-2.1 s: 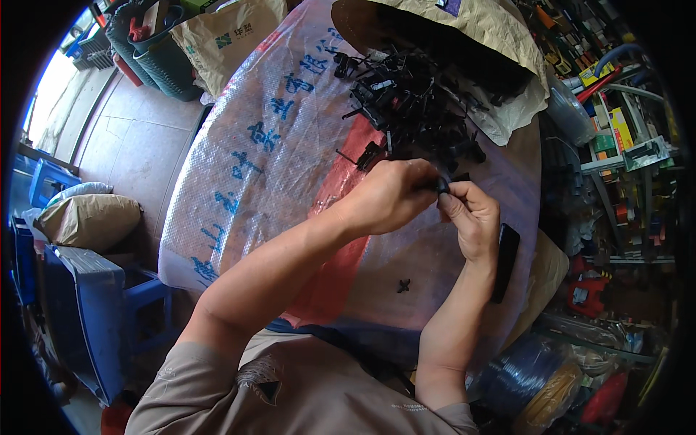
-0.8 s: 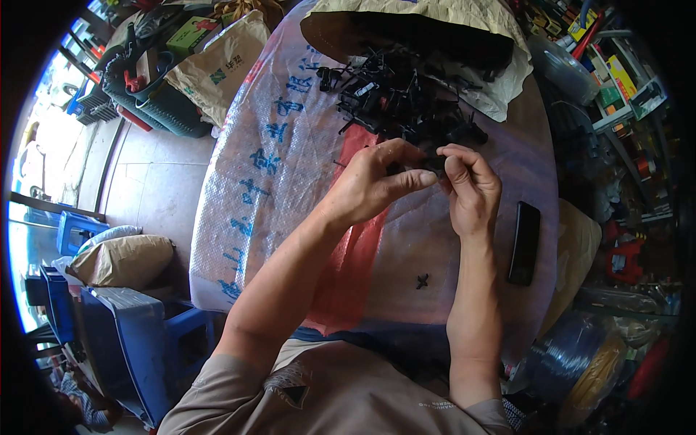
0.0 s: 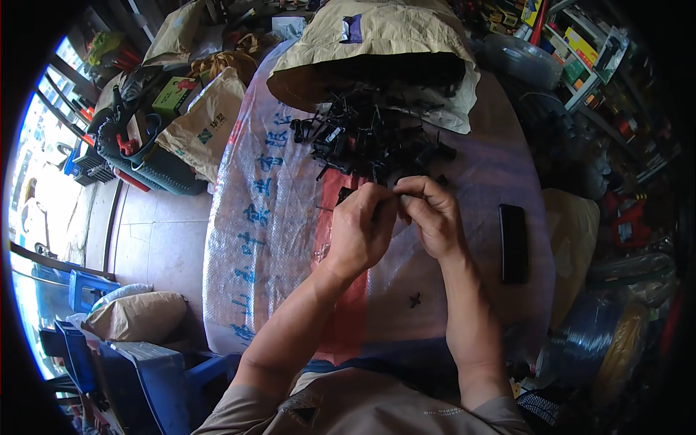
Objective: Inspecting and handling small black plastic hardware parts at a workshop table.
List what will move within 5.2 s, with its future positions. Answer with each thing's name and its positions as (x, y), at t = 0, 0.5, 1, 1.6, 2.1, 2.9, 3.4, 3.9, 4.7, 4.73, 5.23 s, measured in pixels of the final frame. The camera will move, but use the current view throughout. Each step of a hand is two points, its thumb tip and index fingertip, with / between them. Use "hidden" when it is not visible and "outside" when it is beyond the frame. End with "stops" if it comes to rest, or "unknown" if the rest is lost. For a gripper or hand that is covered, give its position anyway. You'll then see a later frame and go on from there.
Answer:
small black plastic part: (346, 195) (346, 195) (353, 193) (362, 192) (385, 197) (400, 199) (392, 215) (365, 202) hidden hidden hidden
small black plastic part: (443, 181) (443, 181) (443, 181) (443, 181) (443, 181) (443, 181) (443, 181) (427, 194) (394, 193) (394, 194) (403, 200)
left hand: (391, 203)/(387, 199) (399, 214)/(399, 195) (373, 198)/(375, 184) (366, 205)/(364, 188) (389, 200)/(384, 197) (397, 208)/(400, 196) (395, 226)/(398, 210) (352, 188)/(362, 181) (393, 200)/(393, 197) (393, 201)/(393, 199) (391, 194)/(396, 199)
right hand: (406, 200)/(397, 188) (409, 207)/(409, 209) (398, 208)/(395, 202) (380, 202)/(383, 191) (400, 195)/(396, 189) (403, 207)/(405, 208) (402, 222)/(399, 226) (436, 194)/(433, 189) (405, 197)/(398, 186) (404, 197)/(398, 188) (411, 203)/(408, 197)

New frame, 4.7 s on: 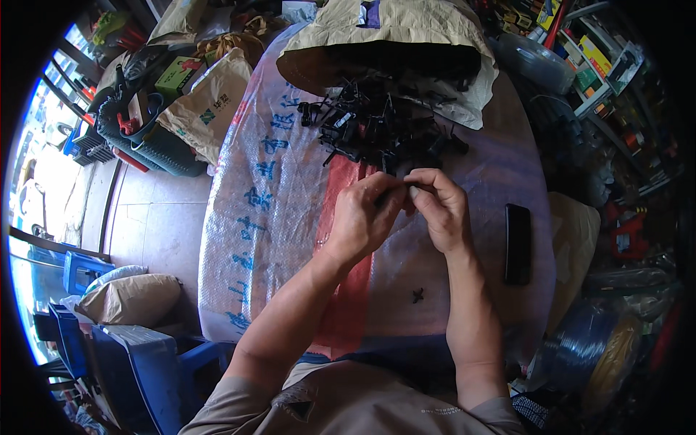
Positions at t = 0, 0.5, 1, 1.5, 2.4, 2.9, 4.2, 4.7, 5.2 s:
small black plastic part: (403, 186) (412, 192) (410, 211) hidden hidden hidden hidden hidden hidden
small black plastic part: hidden hidden (389, 172) (386, 176) (413, 185) (402, 183) (402, 200) hidden hidden
left hand: (402, 192)/(401, 190) (401, 185)/(405, 191) (413, 223)/(414, 206) (327, 153)/(345, 146) (410, 203)/(401, 186) (400, 188)/(399, 180) (407, 211)/(405, 196) (225, 115)/(234, 109) (383, 170)/(381, 155)
right hand: (413, 190)/(407, 179) (420, 196)/(417, 190) (425, 215)/(420, 214) (385, 181)/(395, 166) (437, 179)/(427, 171) (414, 186)/(409, 177) (415, 205)/(409, 203) (397, 175)/(396, 170) (410, 180)/(405, 176)

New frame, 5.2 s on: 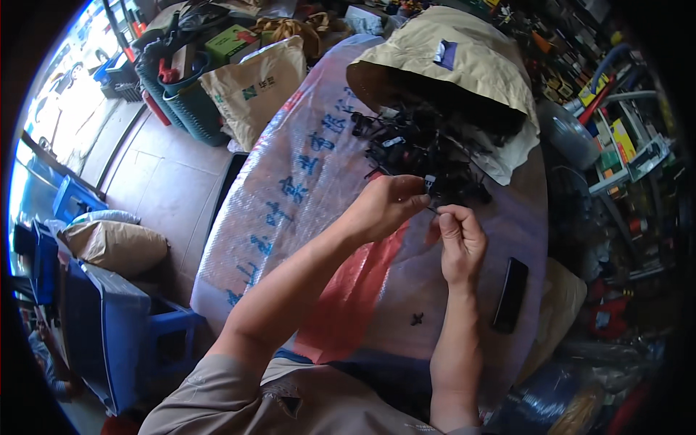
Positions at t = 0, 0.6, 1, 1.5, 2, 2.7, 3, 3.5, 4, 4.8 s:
small black plastic part: (431, 186) (438, 226) hidden hidden hidden hidden hidden hidden hidden hidden
small black plastic part: hidden hidden (421, 211) (435, 215) (427, 216) hidden hidden hidden hidden hidden
small black plastic part: hidden hidden hidden hidden hidden (450, 206) (441, 211) (425, 211) (432, 213) (438, 213)
left hand: (424, 199)/(422, 185) (432, 238)/(431, 222) (417, 195)/(422, 193) (439, 225)/(438, 217) (434, 221)/(430, 212) (430, 214)/(427, 190) (437, 224)/(438, 203) (427, 217)/(422, 214) (428, 219)/(427, 214) (431, 217)/(440, 209)
right hand: (445, 215)/(441, 209) (441, 233)/(440, 241) (427, 228)/(431, 224) (451, 212)/(445, 213) (445, 218)/(440, 211) (460, 182)/(461, 190) (452, 197)/(450, 208) (440, 210)/(434, 207) (441, 216)/(439, 209) (445, 217)/(441, 221)

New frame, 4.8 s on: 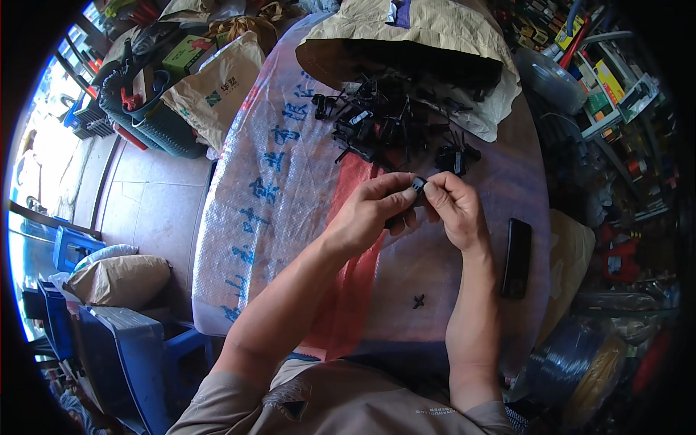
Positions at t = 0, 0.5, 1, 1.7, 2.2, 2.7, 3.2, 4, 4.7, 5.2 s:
small black plastic part: (418, 186) (401, 198) (345, 188) hidden hidden hidden hidden hidden hidden hidden
small black plastic part: hidden hidden (392, 186) (405, 174) (397, 178) (398, 183) (409, 194) (321, 167) hidden hidden
small black plastic part: hidden hidden hidden hidden hidden hidden hidden (364, 154) (412, 186) (395, 181)
left hand: (410, 191)/(419, 181) (404, 209)/(406, 196) (352, 152)/(352, 161) (405, 187)/(392, 168) (398, 185)/(395, 180) (399, 184)/(395, 184) (407, 209)/(407, 198) (313, 137)/(321, 136) (408, 200)/(404, 173) (398, 185)/(396, 181)
right hand: (426, 189)/(423, 193) (411, 205)/(411, 209) (395, 187)/(398, 159) (425, 172)/(415, 157) (410, 180)/(404, 172) (413, 185)/(406, 178) (417, 198)/(416, 201) (366, 162)/(368, 148) (430, 165)/(429, 178) (410, 182)/(405, 176)

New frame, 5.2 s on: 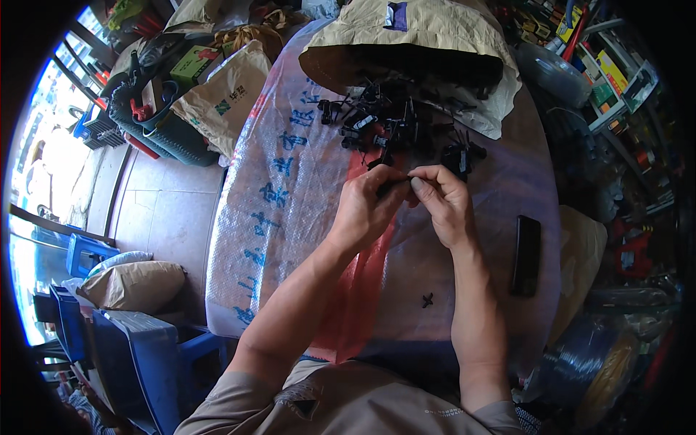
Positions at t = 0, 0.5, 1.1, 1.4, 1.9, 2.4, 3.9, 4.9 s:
small black plastic part: (400, 182) (404, 186) (418, 194) (410, 199) (348, 177) hidden hidden hidden
small black plastic part: hidden hidden hidden hidden (394, 137) (391, 167) (414, 197) (407, 184)
left hand: (403, 186)/(401, 182) (405, 192)/(402, 189) (417, 204)/(418, 199) (414, 210)/(415, 200) (342, 147)/(349, 147) (385, 174)/(389, 165) (401, 191)/(414, 203) (413, 188)/(408, 183)
right hand: (415, 182)/(410, 176) (421, 187)/(413, 180) (427, 197)/(426, 200) (423, 204)/(420, 203) (396, 123)/(400, 120) (409, 179)/(410, 174) (430, 186)/(424, 179) (428, 185)/(425, 179)

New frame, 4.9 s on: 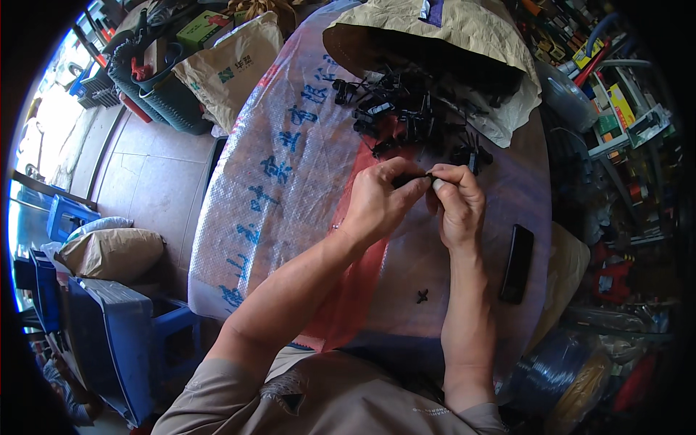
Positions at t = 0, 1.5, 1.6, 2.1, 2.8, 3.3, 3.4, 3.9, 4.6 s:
small black plastic part: hidden (445, 163) (457, 167) (441, 175) (440, 176) (446, 182) (447, 184) (432, 195) hidden
left hand: (425, 182)/(419, 176) (436, 165)/(432, 157) (457, 179)/(449, 158) (442, 183)/(438, 180) (430, 161)/(433, 171) (438, 175)/(444, 182) (443, 186)/(446, 184) (434, 205)/(435, 195) (427, 164)/(428, 167)
right hand: (439, 182)/(437, 176) (460, 166)/(449, 153) (474, 168)/(465, 156) (448, 179)/(443, 169) (454, 182)/(449, 172) (452, 186)/(450, 190) (453, 187)/(451, 193) (439, 201)/(437, 204) (484, 171)/(478, 167)

